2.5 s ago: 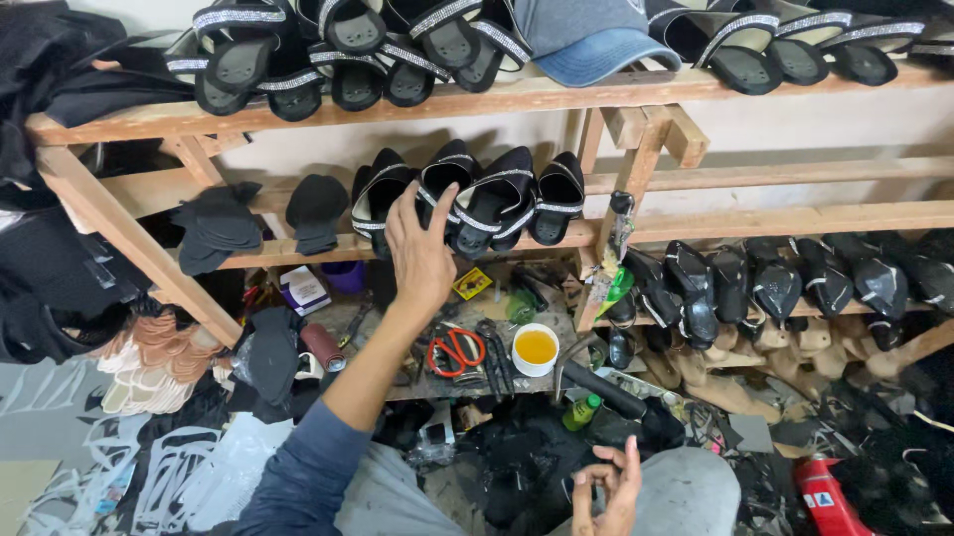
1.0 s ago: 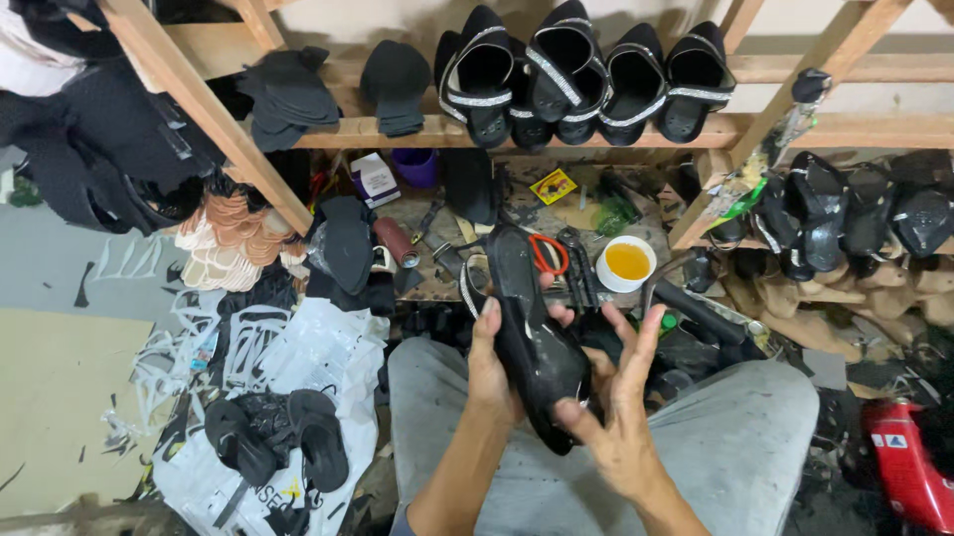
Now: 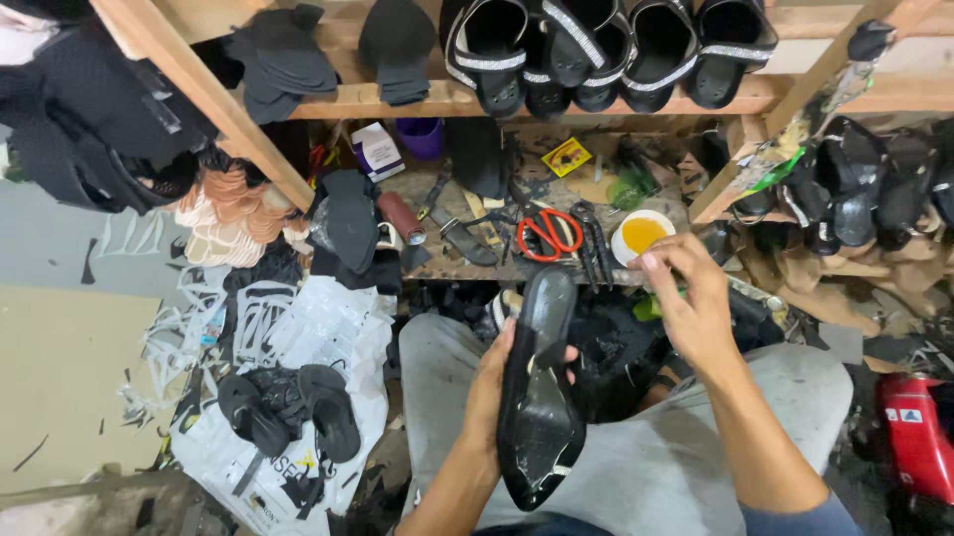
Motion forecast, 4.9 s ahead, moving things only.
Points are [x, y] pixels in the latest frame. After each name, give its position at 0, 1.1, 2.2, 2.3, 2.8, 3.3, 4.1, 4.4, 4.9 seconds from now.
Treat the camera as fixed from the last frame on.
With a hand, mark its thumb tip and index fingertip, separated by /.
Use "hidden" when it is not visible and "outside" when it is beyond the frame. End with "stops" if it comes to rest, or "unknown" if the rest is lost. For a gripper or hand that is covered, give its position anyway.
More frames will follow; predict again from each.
black pointed shoe with rhinestone strap: [540, 390] [572, 387] [578, 391] [579, 394] [581, 399] [550, 392] [556, 348] [580, 348] [580, 361]
left hand: [504, 326]/[551, 336] [533, 317]/[576, 331] [542, 319]/[585, 335] [545, 318]/[583, 335] [554, 320]/[602, 335] [516, 352]/[568, 360] [518, 313]/[563, 305] [540, 317]/[574, 305] [541, 327]/[577, 319]
right hand: [641, 268]/[636, 264] [601, 419]/[579, 332] [614, 439]/[578, 375] [618, 412]/[586, 355] [632, 343]/[614, 296] [636, 254]/[651, 217] [649, 250]/[648, 262] [640, 369]/[588, 310] [627, 378]/[589, 310]

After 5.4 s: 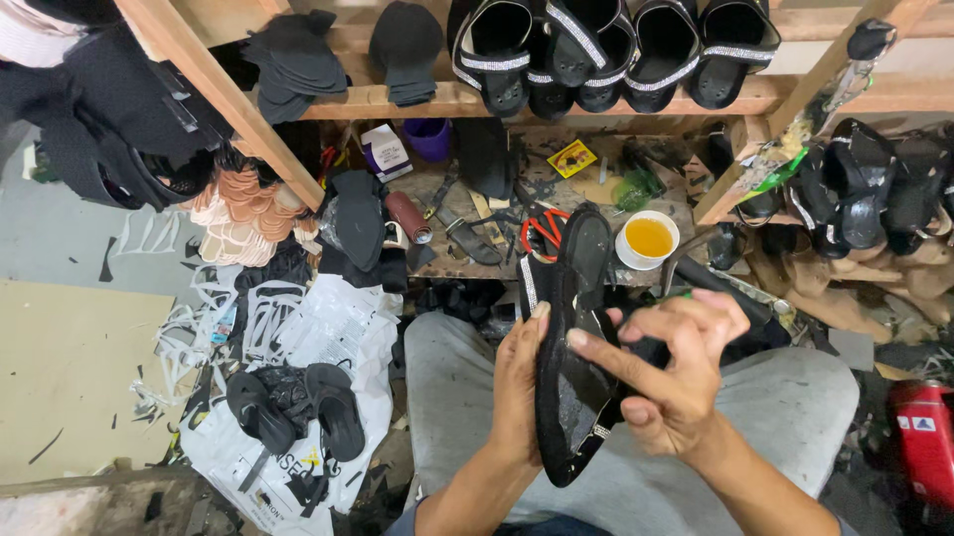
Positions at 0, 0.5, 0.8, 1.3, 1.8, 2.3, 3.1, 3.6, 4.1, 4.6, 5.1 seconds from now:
black pointed shoe with rhinestone strap: [574, 347] [573, 354] [572, 360] [546, 350] [554, 331] [566, 320] [584, 322] [585, 329] [579, 332] [542, 291] [537, 338]
left hand: [537, 314]/[579, 312] [536, 306]/[580, 305] [538, 309]/[586, 312] [512, 324]/[539, 316] [523, 300]/[547, 295] [540, 284]/[571, 287] [553, 287]/[587, 297] [559, 291]/[588, 300] [558, 290]/[591, 298] [518, 325]/[544, 295] [483, 342]/[505, 322]
right hand: [618, 407]/[580, 330] [595, 430]/[566, 354] [587, 436]/[561, 366] [630, 252]/[645, 218] [635, 263]/[635, 261] [563, 412]/[553, 329] [576, 432]/[557, 360] [574, 445]/[551, 384] [582, 435]/[563, 381] [585, 362]/[676, 241] [636, 249]/[647, 243]

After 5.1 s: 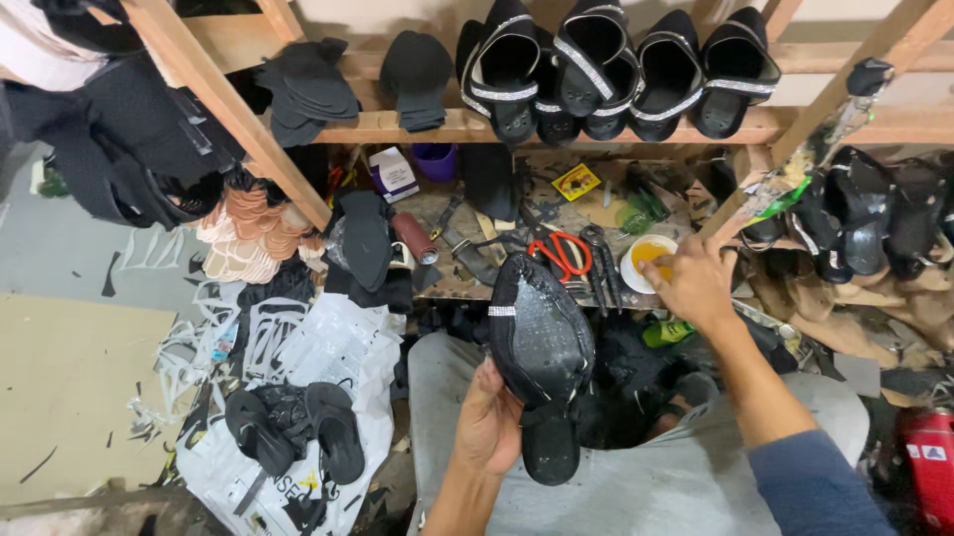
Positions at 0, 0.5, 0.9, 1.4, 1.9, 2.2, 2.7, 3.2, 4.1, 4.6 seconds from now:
black pointed shoe with rhinestone strap: [543, 362] [570, 376] [570, 383] [564, 391] [571, 402] [571, 404] [567, 402] [553, 403] [574, 404] [573, 406]
left hand: [489, 365]/[511, 345] [535, 390]/[557, 379] [536, 399]/[557, 389] [537, 400]/[561, 387] [539, 404]/[562, 395] [540, 406]/[557, 398] [534, 397]/[554, 394] [502, 389]/[534, 388] [542, 392]/[559, 396] [543, 391]/[565, 393]
right hand: [640, 272]/[651, 266] [688, 384]/[606, 310] [635, 392]/[594, 295] [584, 386]/[585, 306] [593, 390]/[588, 322] [593, 389]/[587, 325] [606, 374]/[588, 333] [627, 279]/[645, 264] [618, 383]/[605, 305] [602, 399]/[591, 319]

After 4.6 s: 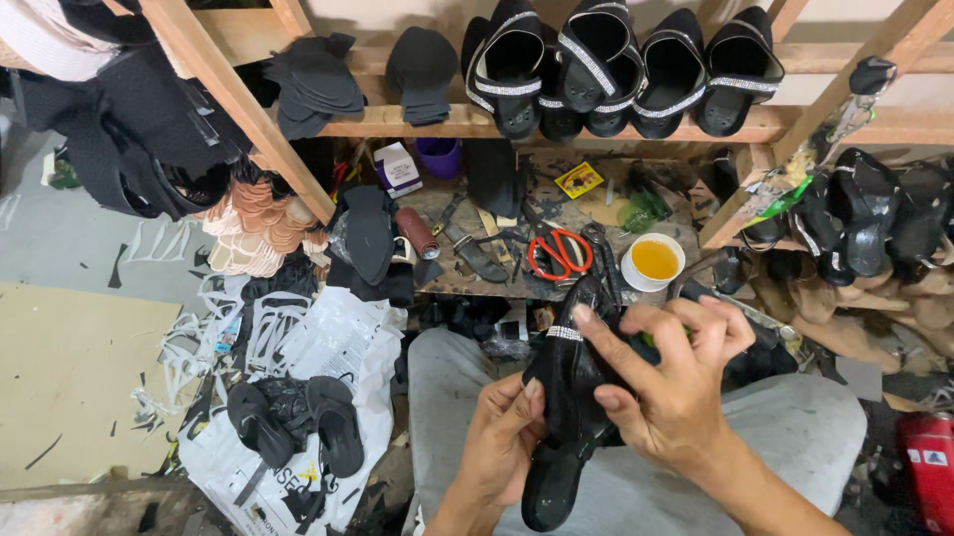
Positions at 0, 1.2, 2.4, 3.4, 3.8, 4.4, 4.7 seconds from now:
black pointed shoe with rhinestone strap: [566, 399] [572, 415] [537, 404] [569, 407] [568, 413] [568, 407] [566, 402]
left hand: [538, 383]/[560, 386] [532, 381]/[554, 387] [497, 375]/[513, 389] [542, 375]/[556, 390] [543, 370]/[563, 368] [542, 358]/[557, 370] [539, 350]/[553, 368]
right hand: [593, 389]/[585, 310] [597, 407]/[581, 339] [645, 278]/[654, 269] [616, 386]/[589, 313] [616, 408]/[584, 334] [601, 431]/[578, 357] [593, 437]/[578, 364]

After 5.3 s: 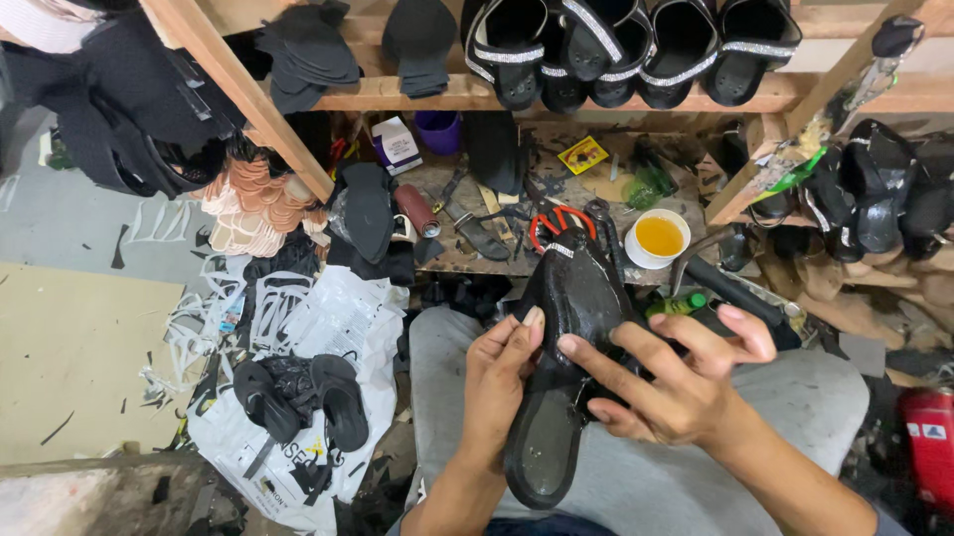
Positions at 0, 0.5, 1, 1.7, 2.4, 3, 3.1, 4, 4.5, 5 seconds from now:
black pointed shoe with rhinestone strap: [563, 369] [564, 380] [569, 378] [531, 343] [559, 320] [552, 312] [556, 316] [562, 320] stops
left hand: [532, 319]/[545, 333] [541, 330]/[554, 343] [527, 343]/[554, 342] [489, 315]/[512, 331] [519, 281]/[535, 314] [516, 274]/[530, 309] [517, 274]/[528, 312] [521, 277]/[533, 315] [523, 281]/[534, 316] [528, 284]/[535, 322]
right hand: [588, 405]/[573, 350] [609, 383]/[580, 344] [681, 239]/[640, 227] [662, 244]/[668, 251] [576, 375]/[568, 315] [568, 367]/[564, 309] [566, 377]/[563, 314] [586, 429]/[560, 367] [589, 395]/[561, 360] [591, 384]/[563, 345]

